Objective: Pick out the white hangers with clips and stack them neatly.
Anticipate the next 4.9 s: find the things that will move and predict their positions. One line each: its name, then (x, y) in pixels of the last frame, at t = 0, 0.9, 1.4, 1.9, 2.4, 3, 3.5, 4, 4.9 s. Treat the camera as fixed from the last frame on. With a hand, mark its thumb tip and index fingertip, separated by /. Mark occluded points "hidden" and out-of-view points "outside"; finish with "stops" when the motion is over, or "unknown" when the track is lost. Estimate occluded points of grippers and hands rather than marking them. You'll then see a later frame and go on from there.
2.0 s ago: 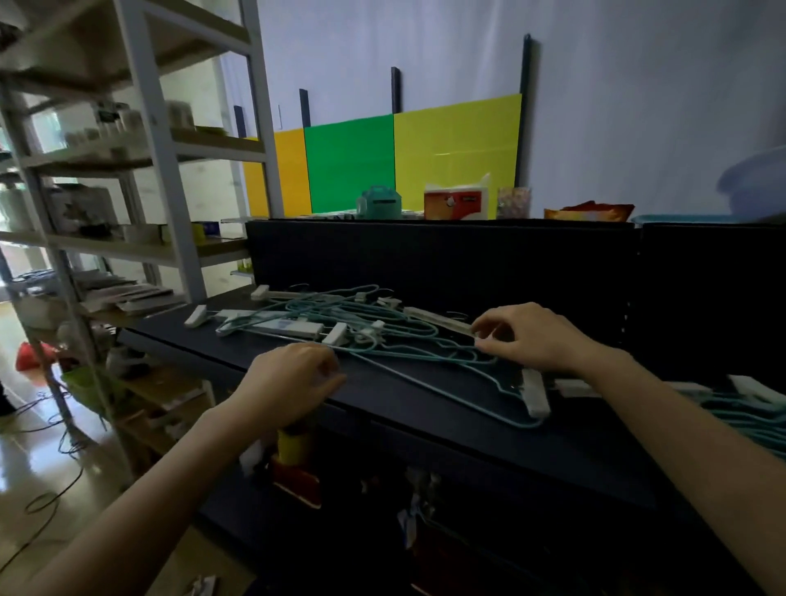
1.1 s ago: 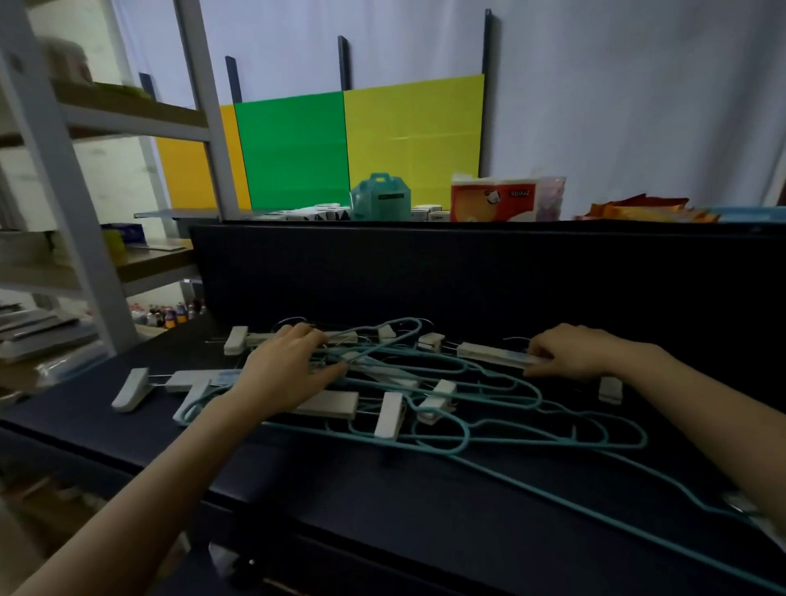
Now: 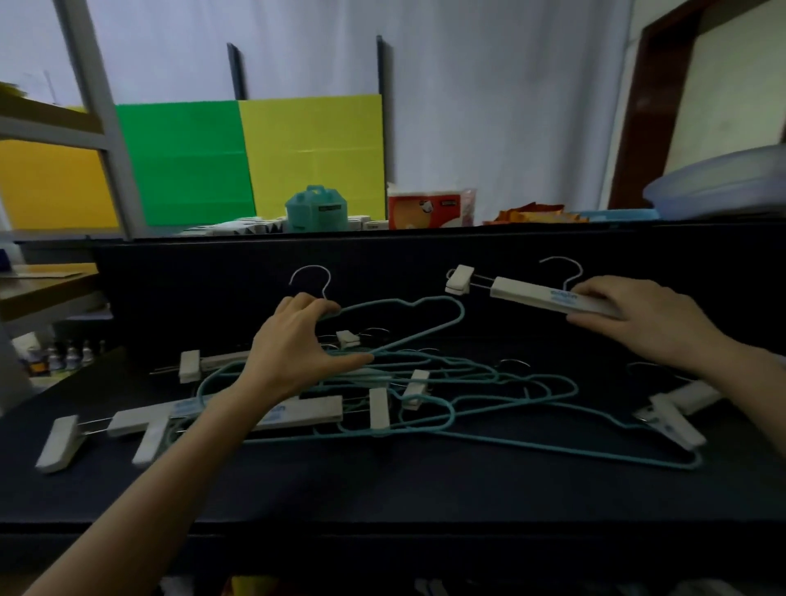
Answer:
white clip hanger: (555, 299) outside outside outside outside outside outside hidden hidden
blue wire hanger: (334, 339) outside outside outside outside outside outside outside hidden
left hand: (371, 351)/(340, 300) outside outside outside outside outside outside outside (568, 500)/(534, 496)
right hand: (565, 313)/(565, 292) outside outside outside outside outside outside outside (651, 387)/(620, 371)

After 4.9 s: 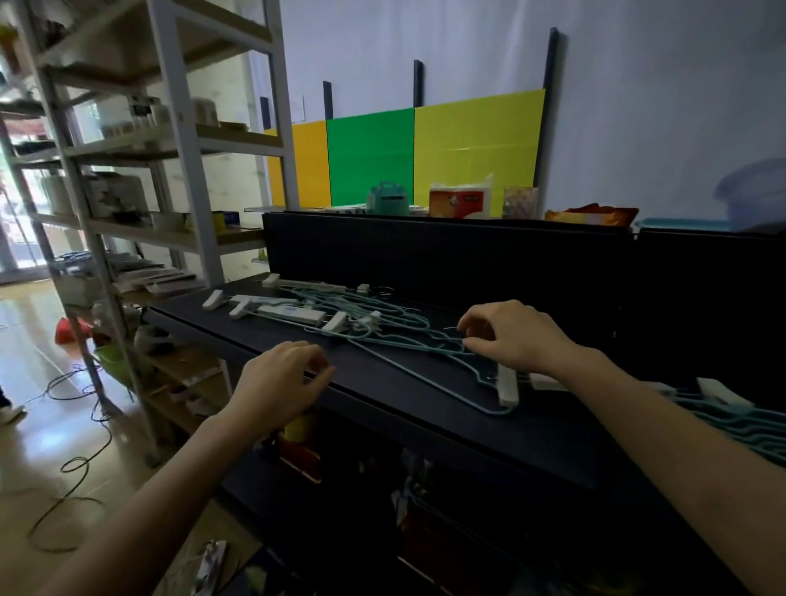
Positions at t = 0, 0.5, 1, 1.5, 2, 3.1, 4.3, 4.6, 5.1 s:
blue wire hanger: hidden (366, 299) (372, 297) (420, 274) (463, 297) (541, 324) outside outside outside
blue wire hanger: (307, 323) (307, 323) (307, 323) (307, 323) (301, 319) (351, 303) outside outside outside
left hand: (338, 361)/(333, 359) (313, 299)/(310, 302) (307, 285)/(305, 287) (321, 296)/(324, 281) (288, 328)/(318, 295) (341, 317)/(373, 281) outside outside (737, 400)/(739, 394)
right hand: (457, 337)/(455, 326) (377, 318)/(392, 292) (380, 314)/(390, 286) (430, 295)/(461, 269) (475, 325)/(507, 293) (569, 396)/(590, 341) outside outside outside

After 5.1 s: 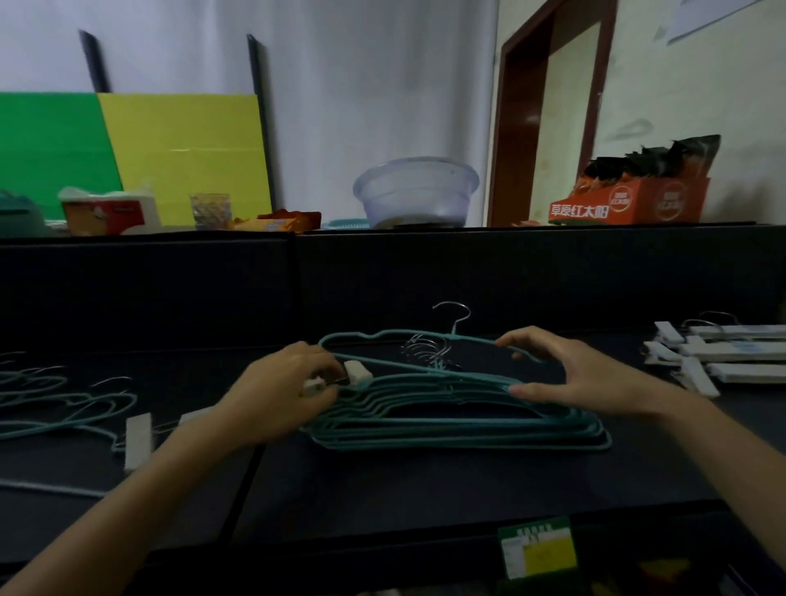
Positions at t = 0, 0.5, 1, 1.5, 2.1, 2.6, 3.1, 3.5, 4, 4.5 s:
blue wire hanger: (448, 358) (451, 394) (451, 394) hidden hidden hidden hidden hidden hidden hidden
left hand: (342, 382)/(349, 374) (270, 406)/(266, 410) (89, 484)/(86, 489) outside outside outside outside outside outside outside
right hand: (508, 389)/(490, 346) (503, 401)/(470, 351) (335, 410)/(320, 382) (38, 447)/(45, 421) outside outside outside outside outside outside

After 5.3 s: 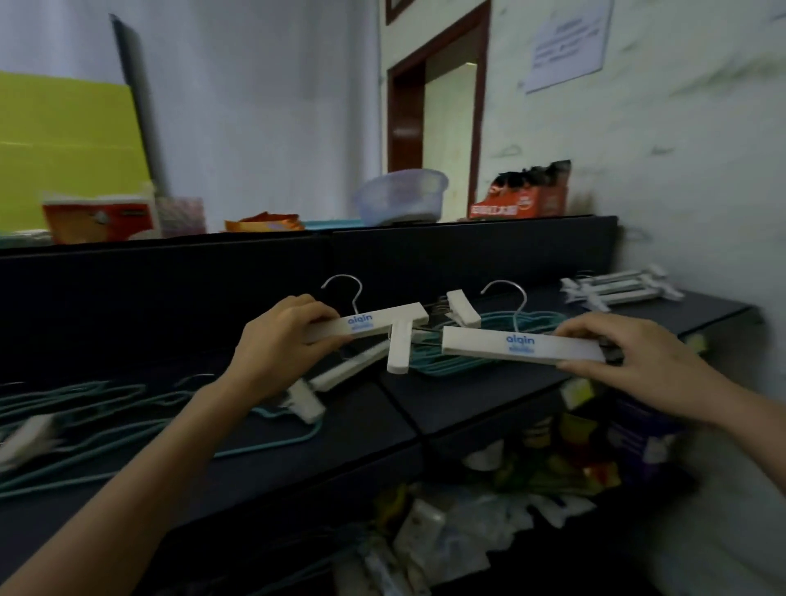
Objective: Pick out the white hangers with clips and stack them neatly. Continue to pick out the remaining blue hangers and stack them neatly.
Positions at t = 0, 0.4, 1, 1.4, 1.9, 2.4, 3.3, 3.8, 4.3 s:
white clip hanger: (522, 345) (732, 328) (775, 295) (736, 259) (678, 247) (628, 257) (652, 262) hidden hidden
white clip hanger: (362, 323) (570, 306) (645, 283) (649, 266) (636, 268) (650, 268) (650, 268) hidden hidden
left hand: (350, 330)/(341, 310) (555, 311)/(538, 292) (634, 286)/(616, 278) (639, 268)/(621, 264) (620, 277)/(604, 271) (599, 267)/(592, 268) (550, 290)/(537, 295) (460, 392)/(445, 405) (294, 479)/(276, 492)
right hand: (555, 370)/(552, 341) (766, 355)/(767, 328) outside (758, 272)/(758, 262) (688, 257)/(687, 251) (626, 264)/(617, 260) (583, 273)/(565, 266) (503, 325)/(484, 319) (387, 361)/(368, 351)

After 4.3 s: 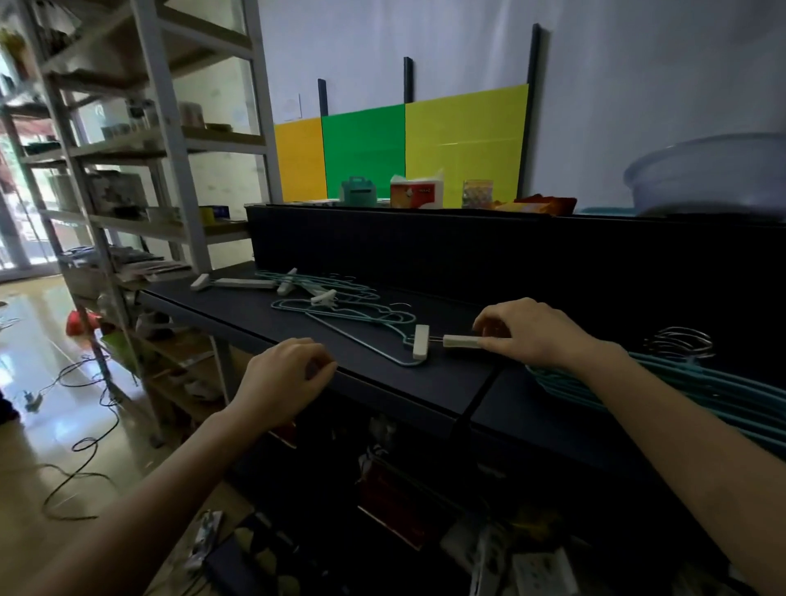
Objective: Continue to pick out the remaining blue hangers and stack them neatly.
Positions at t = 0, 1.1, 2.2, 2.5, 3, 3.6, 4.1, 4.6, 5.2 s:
white clip hanger: (491, 343) (467, 293) (392, 285) (390, 287) (406, 279) (565, 287) outside outside outside
blue wire hanger: (317, 281) (317, 281) (317, 281) (312, 280) (315, 263) (432, 280) (654, 367) (695, 382) (724, 388)
left hand: (338, 357)/(335, 360) (346, 294)/(348, 297) (308, 284)/(311, 270) (308, 281)/(314, 273) (310, 271)/(323, 251) (424, 291)/(443, 259) (679, 392)/(651, 331) (738, 401)/(705, 352) outside
right hand: (471, 338)/(470, 326) (471, 297)/(473, 285) (388, 286)/(403, 280) (386, 287)/(402, 281) (402, 285)/(418, 276) (568, 302)/(572, 289) outside outside outside

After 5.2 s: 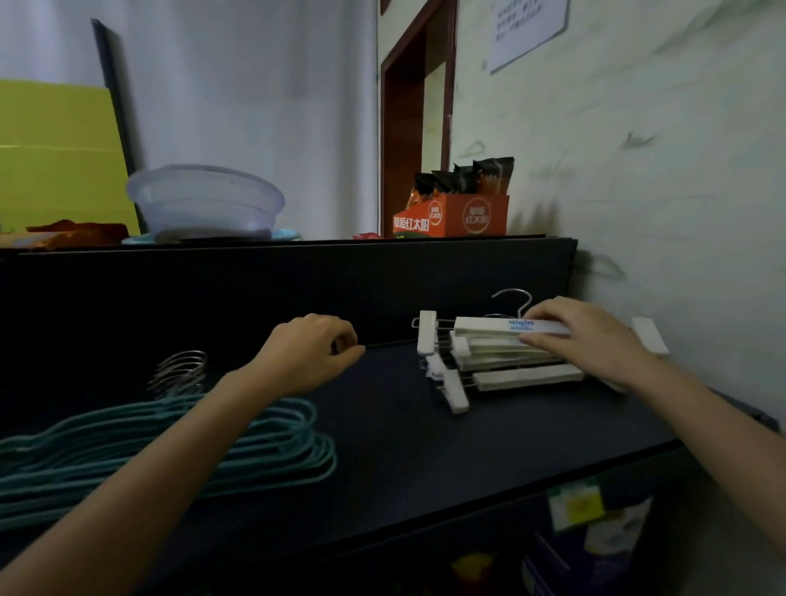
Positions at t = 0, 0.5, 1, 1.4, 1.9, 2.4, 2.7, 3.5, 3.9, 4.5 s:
white clip hanger: (516, 327) (496, 320) (486, 330) (486, 330) hidden hidden hidden hidden hidden hidden
left hand: (368, 341)/(360, 337) (391, 329)/(382, 329) (333, 338)/(322, 338) (107, 381)/(104, 372) outside outside outside outside outside outside
right hand: (518, 334)/(519, 321) (496, 323)/(488, 317) (464, 315)/(456, 306) (296, 338)/(284, 331) outside outside outside outside outside outside

